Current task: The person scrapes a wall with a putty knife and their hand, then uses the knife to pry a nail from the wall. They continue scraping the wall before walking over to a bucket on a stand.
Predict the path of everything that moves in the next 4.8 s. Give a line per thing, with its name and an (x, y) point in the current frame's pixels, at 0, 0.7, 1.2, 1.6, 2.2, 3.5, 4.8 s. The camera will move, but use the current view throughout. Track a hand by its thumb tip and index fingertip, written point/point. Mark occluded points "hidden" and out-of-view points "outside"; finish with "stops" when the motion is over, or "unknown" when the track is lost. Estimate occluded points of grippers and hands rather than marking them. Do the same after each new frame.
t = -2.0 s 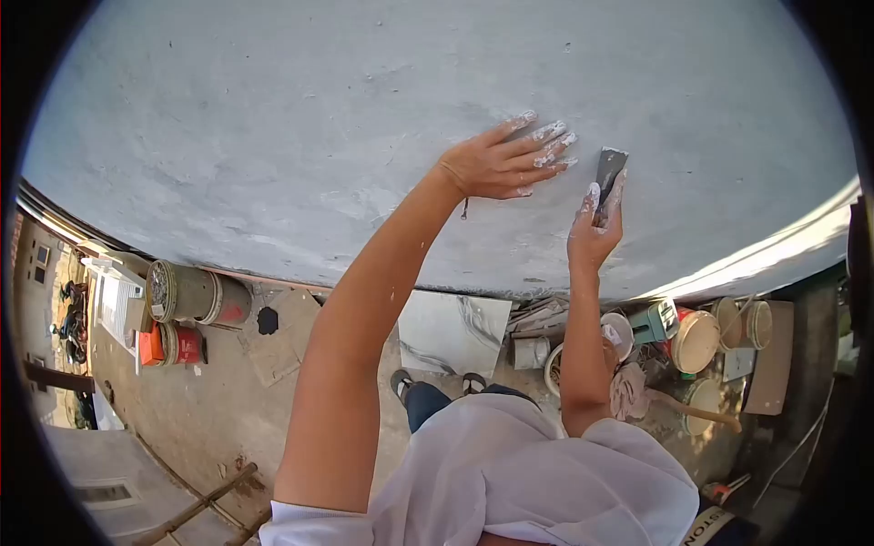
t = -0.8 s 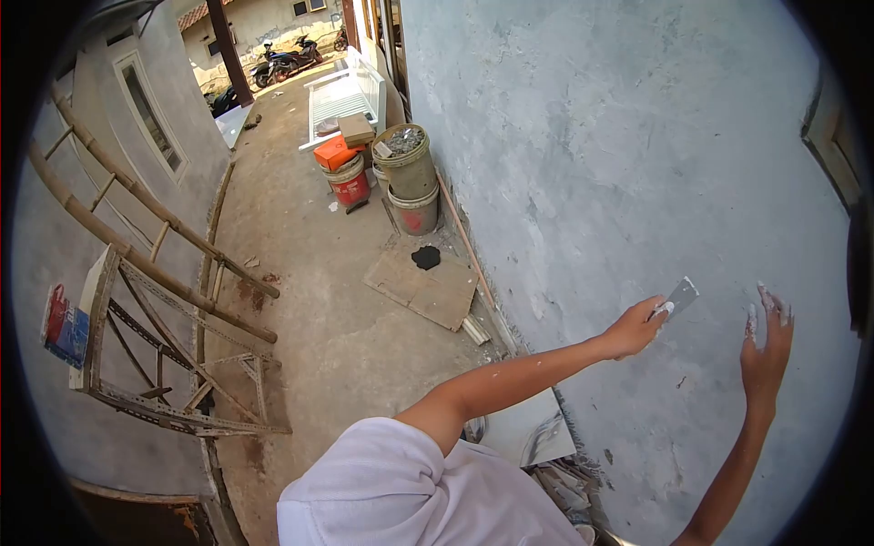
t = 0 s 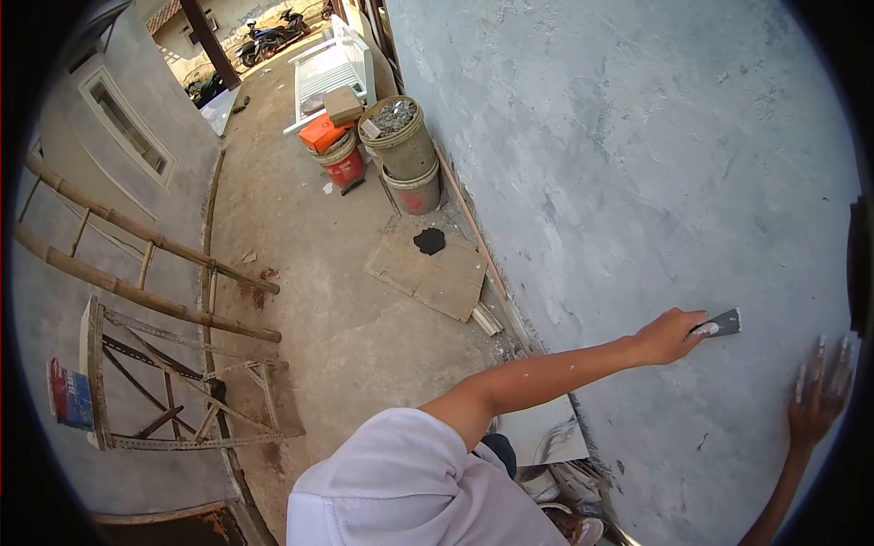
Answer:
metal putty knife: (712, 326) (717, 324) (716, 321) (723, 317) (725, 314) (776, 299) (787, 339)
left hand: (706, 332)/(698, 334) (707, 330)/(700, 326) (712, 329)/(696, 334) (720, 325)/(698, 330) (725, 324)/(704, 335) (773, 310)/(748, 320) (784, 350)/(763, 363)

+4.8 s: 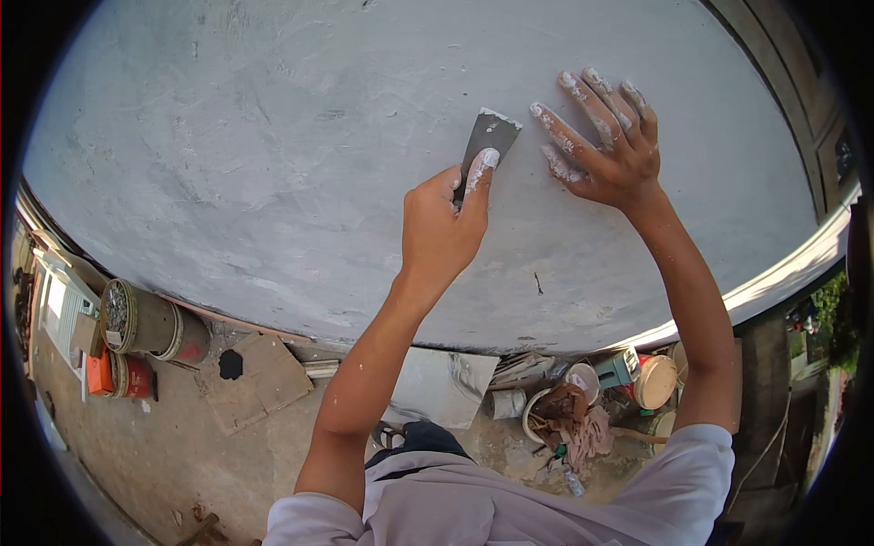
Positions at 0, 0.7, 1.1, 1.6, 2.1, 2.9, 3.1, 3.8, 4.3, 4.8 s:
metal putty knife: (481, 156) (483, 177) (480, 186) (430, 233) (429, 244) (424, 235) (424, 234) (409, 232) (390, 220) (433, 240)
left hand: (487, 169)/(479, 204) (484, 191)/(476, 223) (483, 199)/(474, 229) (430, 247)/(432, 262) (430, 258)/(435, 276) (427, 246)/(430, 268) (427, 245)/(430, 268) (409, 242)/(402, 258) (387, 227)/(365, 233) (436, 252)/(430, 274)

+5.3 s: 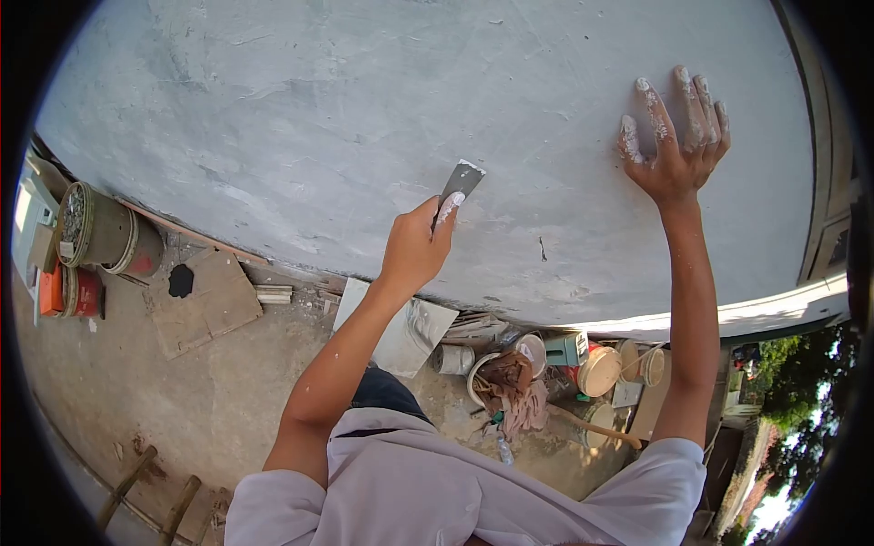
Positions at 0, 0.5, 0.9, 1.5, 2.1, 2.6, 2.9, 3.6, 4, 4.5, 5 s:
metal putty knife: (455, 194) (501, 187) (551, 160) (505, 183) (524, 158) (468, 182) (380, 215) (372, 190) (370, 187) (364, 198) (364, 206)
left hand: (452, 208)/(447, 224) (500, 199)/(492, 212) (544, 179)/(535, 197) (505, 197)/(497, 215) (526, 175)/(516, 199) (468, 196)/(466, 217) (382, 218)/(395, 241) (374, 190)/(381, 222) (377, 181)/(377, 221) (369, 190)/(371, 228) (358, 195)/(369, 234)

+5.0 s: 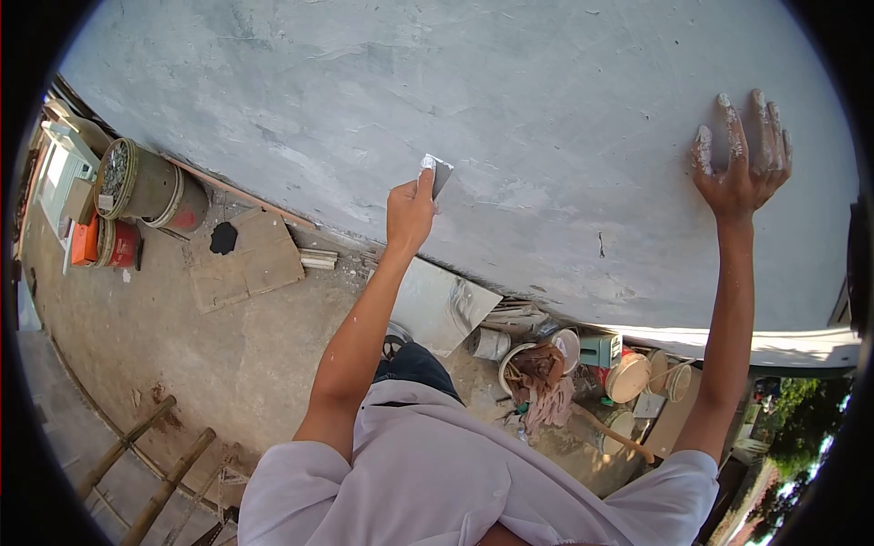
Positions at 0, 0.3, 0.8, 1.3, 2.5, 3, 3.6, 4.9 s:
metal putty knife: (432, 179) (431, 184) (431, 185) (458, 188) (467, 190) (466, 191) (472, 184) (474, 192)
left hand: (427, 167)/(433, 208) (427, 169)/(432, 209) (436, 174)/(435, 212) (466, 190)/(453, 214) (476, 193)/(465, 213) (476, 192)/(468, 208) (478, 185)/(468, 204) (482, 194)/(473, 213)

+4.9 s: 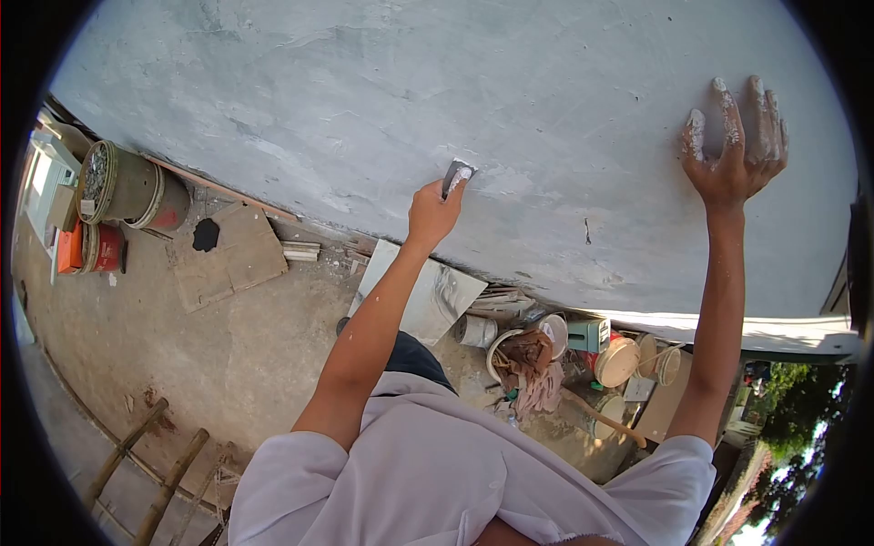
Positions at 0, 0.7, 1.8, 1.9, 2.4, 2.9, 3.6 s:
metal putty knife: (453, 179) (460, 181) (459, 196) (436, 209) (497, 198) (458, 234) (516, 247)
left hand: (462, 181)/(453, 201) (468, 182)/(458, 200) (466, 196)/(450, 208) (445, 211)/(430, 222) (503, 201)/(494, 206) (459, 239)/(450, 244) (516, 259)/(516, 237)

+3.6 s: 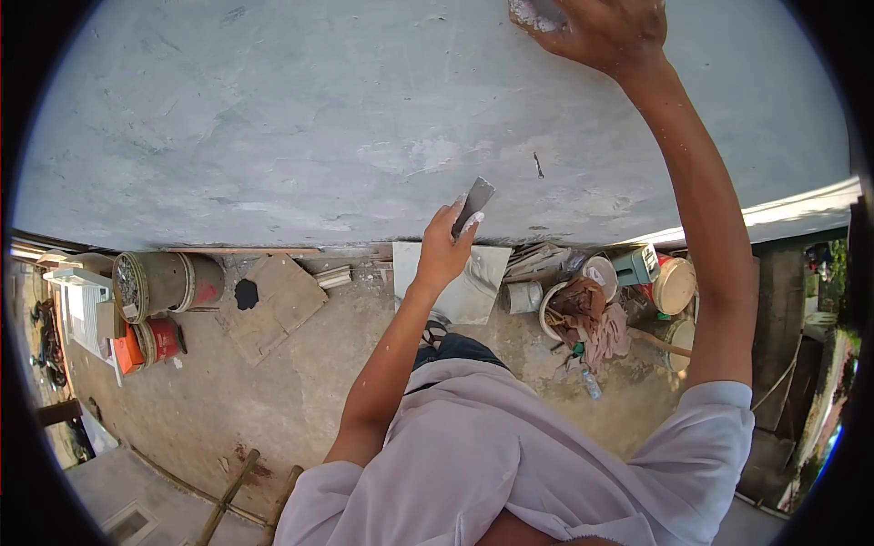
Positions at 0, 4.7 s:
metal putty knife: (470, 209) (524, 217)
left hand: (473, 221)/(467, 199) (523, 215)/(528, 210)

